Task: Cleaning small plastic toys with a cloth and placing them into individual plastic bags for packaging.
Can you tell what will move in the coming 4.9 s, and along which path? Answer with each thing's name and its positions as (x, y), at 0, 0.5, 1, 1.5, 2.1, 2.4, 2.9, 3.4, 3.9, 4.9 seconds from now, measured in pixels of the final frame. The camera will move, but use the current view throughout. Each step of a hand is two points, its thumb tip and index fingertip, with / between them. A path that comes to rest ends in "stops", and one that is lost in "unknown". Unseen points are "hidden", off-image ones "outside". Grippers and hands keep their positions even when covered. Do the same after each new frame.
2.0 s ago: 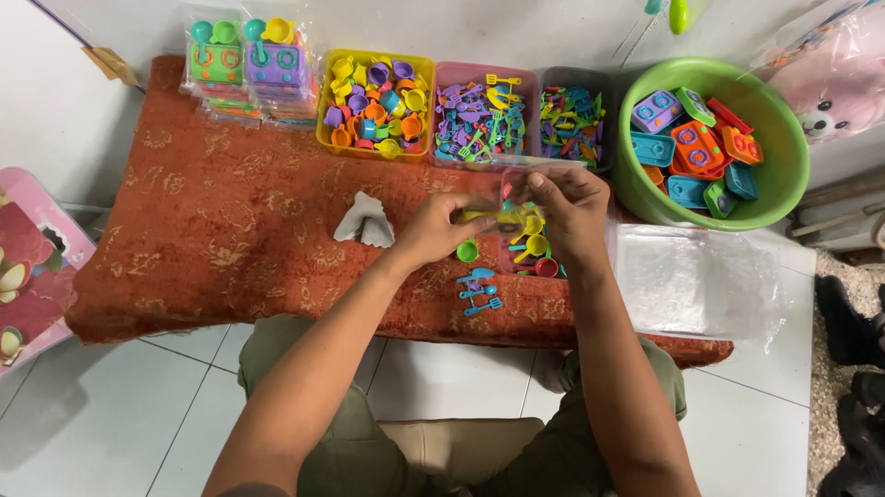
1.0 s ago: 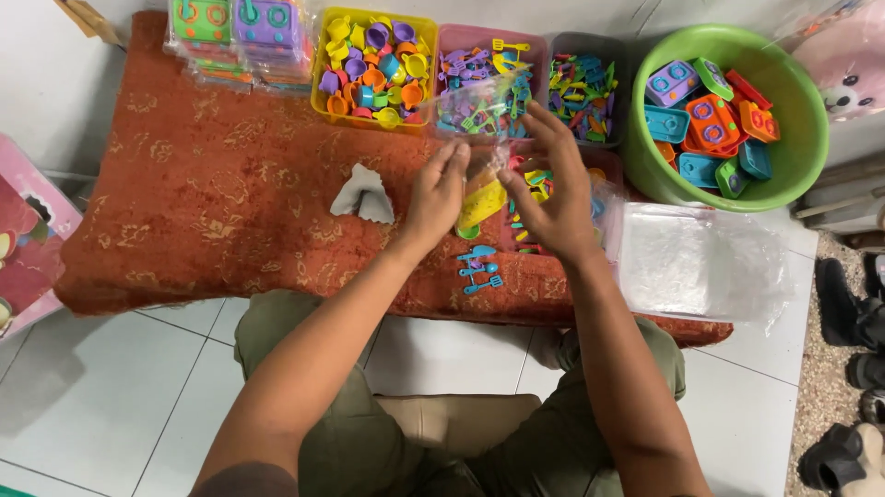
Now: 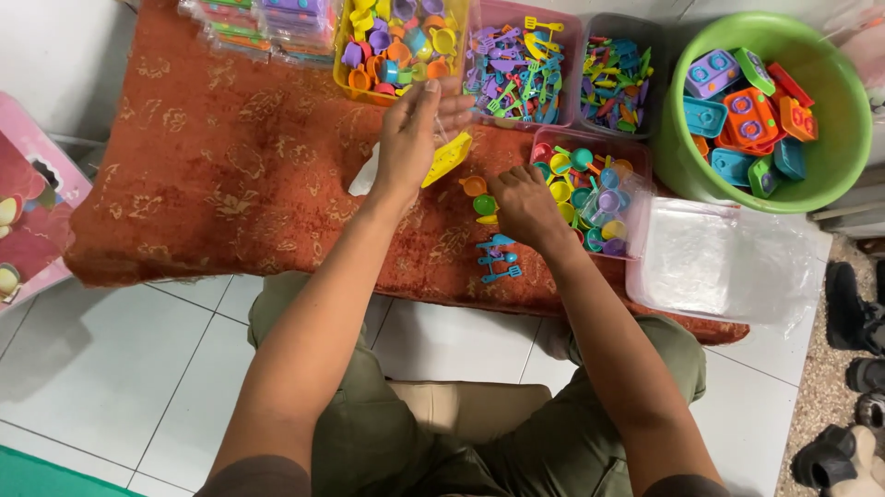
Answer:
clear plastic bag: (431, 90) (438, 86) (442, 95) (439, 93) (544, 99) (524, 104) (498, 117) (454, 96) (460, 104) (518, 185)
yellow toy stove: (447, 159) (452, 162) (457, 168) (470, 162) (520, 181) (516, 179) (495, 181) (450, 153) (451, 167) (474, 228)
pair of small yellow toy foods: (487, 220) (487, 220) (487, 220) (487, 220) (487, 220) (487, 220) (487, 220) (487, 220) (465, 219) (640, 137)
left hand: (433, 88)/(456, 83) (434, 88)/(460, 84) (436, 85)/(455, 83) (438, 88)/(465, 80) (507, 158)/(512, 147) (499, 150)/(501, 145) (490, 120)/(491, 93) (440, 81)/(462, 63) (454, 100)/(464, 62) (522, 179)/(534, 161)
right hand: (503, 198)/(493, 189) (490, 195)/(497, 192) (476, 213)/(471, 210) (497, 185)/(505, 156) (546, 146)/(546, 144) (548, 149)/(550, 145) (532, 162)/(533, 156) (478, 208)/(480, 202) (472, 216)/(467, 200) (586, 138)/(598, 130)

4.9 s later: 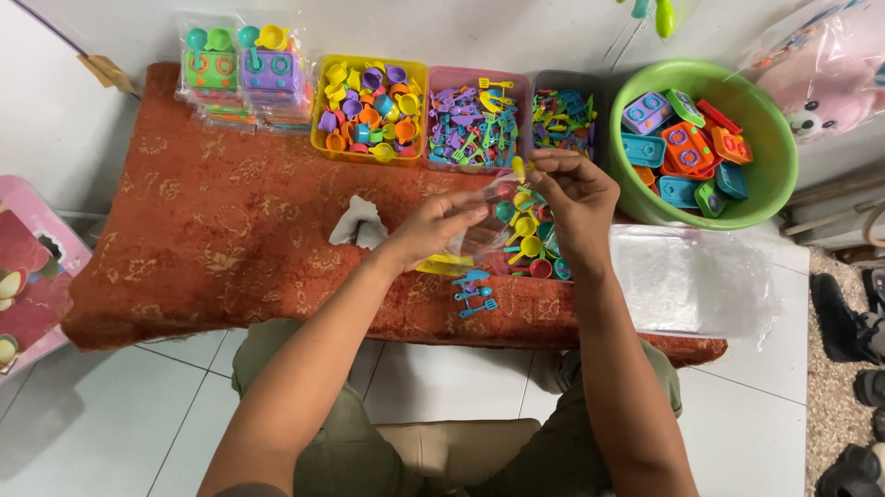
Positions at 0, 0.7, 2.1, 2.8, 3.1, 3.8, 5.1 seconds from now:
clear plastic bag: (477, 221) (474, 214) (473, 202) (478, 177) (519, 164) (525, 164) (530, 151)
yellow toy stove: (444, 264) (453, 257) (461, 257) (464, 239) (481, 242) (484, 243) (485, 228)
pair of small yellow toy foods: (520, 168) (562, 151) (500, 208) (492, 195) (515, 181) (526, 171) (494, 198)
left hand: (481, 215)/(491, 200) (478, 193)/(488, 191) (480, 196)/(493, 188) (469, 182)/(472, 154) (484, 242)/(494, 207) (482, 228)/(492, 217) (477, 226)/(485, 216)
right hand: (528, 175)/(536, 167) (566, 164)/(582, 138) (513, 184)/(516, 161) (492, 202)/(497, 194) (521, 187)/(527, 179) (540, 170)/(539, 161) (518, 178)/(515, 167)

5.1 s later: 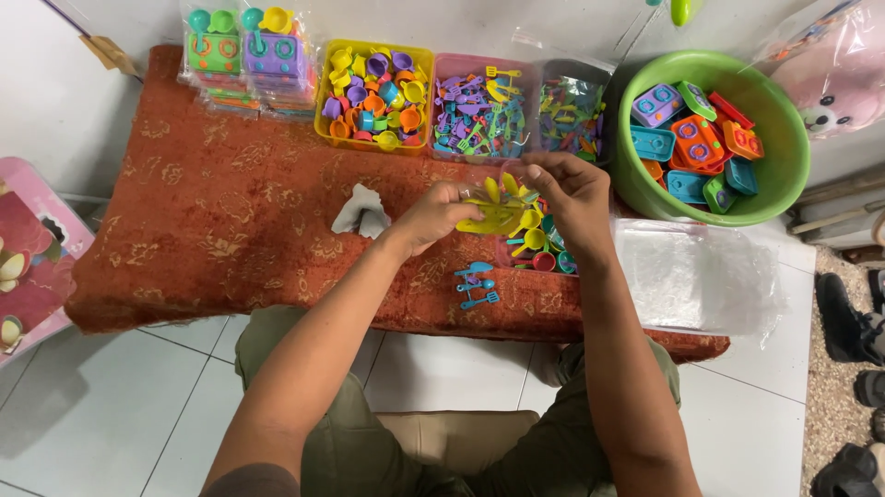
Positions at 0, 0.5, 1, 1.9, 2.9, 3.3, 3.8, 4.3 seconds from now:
clear plastic bag: (539, 138) (531, 138) (526, 112) (489, 145) (443, 135) (441, 133) (431, 129) (465, 164)
yellow toy stove: (491, 217) (490, 204) (488, 200) (480, 203) (427, 193) (425, 192) (429, 199) (441, 228)
pair of small yellow toy foods: (502, 186) (494, 183) (490, 187) hidden (433, 184) (433, 185) (435, 192) hidden
blue toy utensils: (477, 284) (477, 284) (477, 284) (477, 284) (482, 294) (437, 241) (438, 253) (438, 253)
small purple toy pieces: (470, 279) (470, 279) (470, 279) (470, 279) (470, 279) (470, 279) (495, 240) (524, 196)
left hand: (483, 215)/(491, 205) (475, 203)/(484, 197) (482, 192)/(493, 171) (481, 172)/(492, 150) (428, 144)/(443, 134) (427, 142)/(443, 133) (424, 141)/(439, 132) (459, 168)/(469, 162)
right hand: (527, 166)/(524, 155) (516, 173)/(513, 167) (525, 167)/(525, 157) (507, 181)/(506, 178) (469, 273)/(463, 265) (454, 244)/(452, 224) (477, 262)/(467, 261) (509, 209)/(511, 193)

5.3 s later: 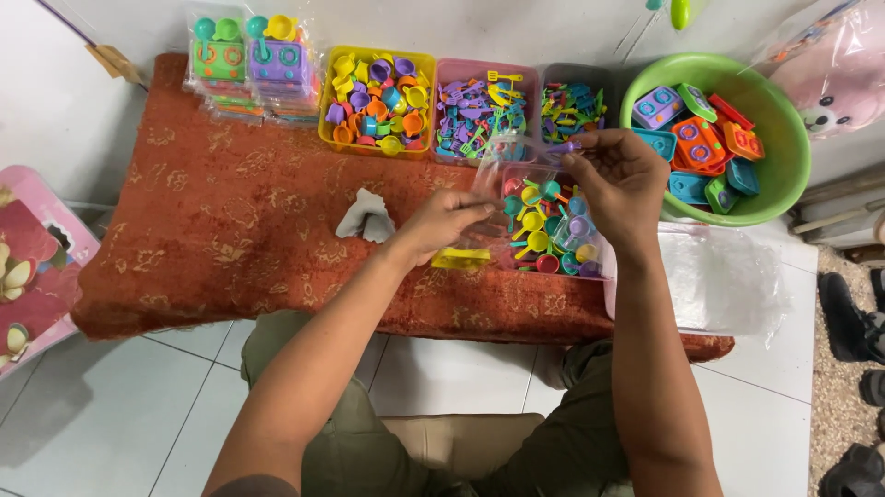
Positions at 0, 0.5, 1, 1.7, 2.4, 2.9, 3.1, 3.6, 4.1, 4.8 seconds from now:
clear plastic bag: (494, 200) (513, 195) (515, 196) (514, 194) (513, 188) (507, 176) (512, 176) (542, 166) (535, 154) (526, 141)
yellow toy stove: (460, 257) (477, 258) (481, 260) (490, 255) (490, 251) (487, 243) (487, 245) (501, 237) (499, 224) (494, 212)
small purple toy pieces: (563, 148) (532, 150) hidden hidden (514, 174) (503, 167) (509, 161) (538, 152) (511, 176) (505, 182)
left hand: (493, 206)/(498, 202) (514, 215)/(526, 201) (509, 210)/(526, 181) (507, 215)/(524, 171) (508, 205)/(518, 164) (501, 195)/(509, 154) (496, 197)/(504, 169) (495, 235)/(504, 218) (490, 221)/(498, 211) (488, 209)/(495, 202)
right hand: (565, 158)/(583, 143) (537, 160)/(541, 141) (524, 149)/(525, 125) (522, 153)/(520, 136) (525, 157)/(523, 145) (513, 167)/(510, 162) (517, 159)/(513, 159) (550, 149)/(540, 145) (534, 161)/(530, 145) (515, 172)/(515, 155)

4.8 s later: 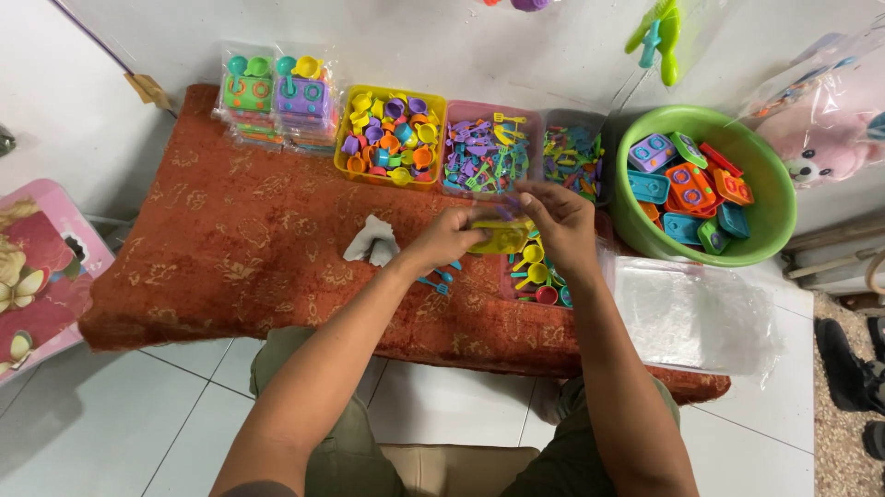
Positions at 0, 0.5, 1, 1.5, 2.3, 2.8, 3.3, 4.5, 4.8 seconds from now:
clear plastic bag: (528, 173) (512, 163) (507, 151) (498, 172) (494, 191) (494, 194) (494, 187) (488, 182) (489, 183)
small purple toy pieces: (509, 207) (509, 208) (505, 212) (503, 212) (496, 206) (496, 204) (497, 205) (495, 210) (489, 213)
left hand: (492, 233)/(498, 227) (485, 222)/(498, 211) (486, 227)/(494, 190) (487, 223)/(497, 199) (486, 225)/(491, 193) (485, 225)/(492, 195) (485, 224)/(491, 194) (488, 199)/(485, 209) (487, 200)/(486, 207)
right hand: (518, 199)/(518, 184) (510, 207)/(554, 154) (510, 206)/(516, 202) (509, 201)/(510, 204) (509, 216)/(512, 207) (497, 218)/(508, 209) (497, 215)/(506, 208) (508, 214)/(507, 202) (496, 217)/(503, 204)

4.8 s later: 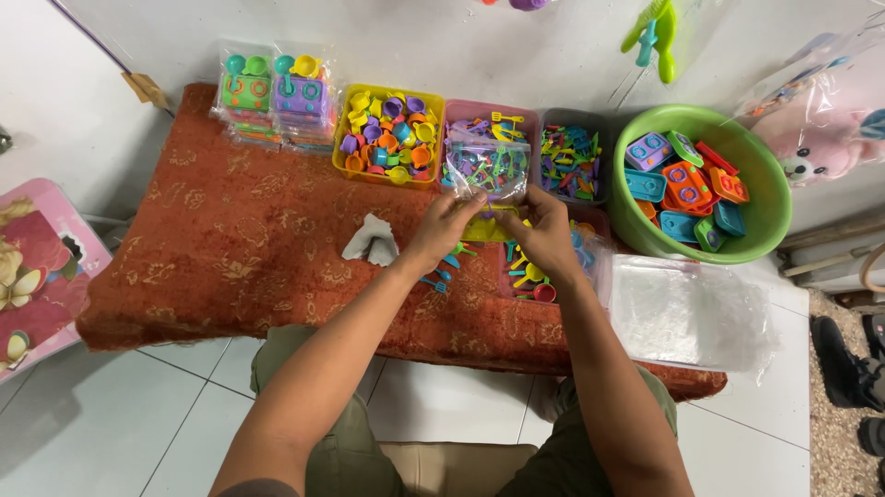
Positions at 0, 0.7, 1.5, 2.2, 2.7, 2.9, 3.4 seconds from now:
left hand: (485, 199)/(484, 206) (480, 228)/(490, 198) (482, 200)/(490, 194) (490, 193)/(501, 198) (489, 200)/(494, 196) (493, 210)/(497, 197) (483, 201)/(489, 197)
right hand: (494, 217)/(501, 203) (502, 202)/(509, 209) (509, 198)/(505, 199) (513, 197)/(512, 193) (512, 197)/(511, 198) (507, 214)/(507, 189) (489, 221)/(504, 179)

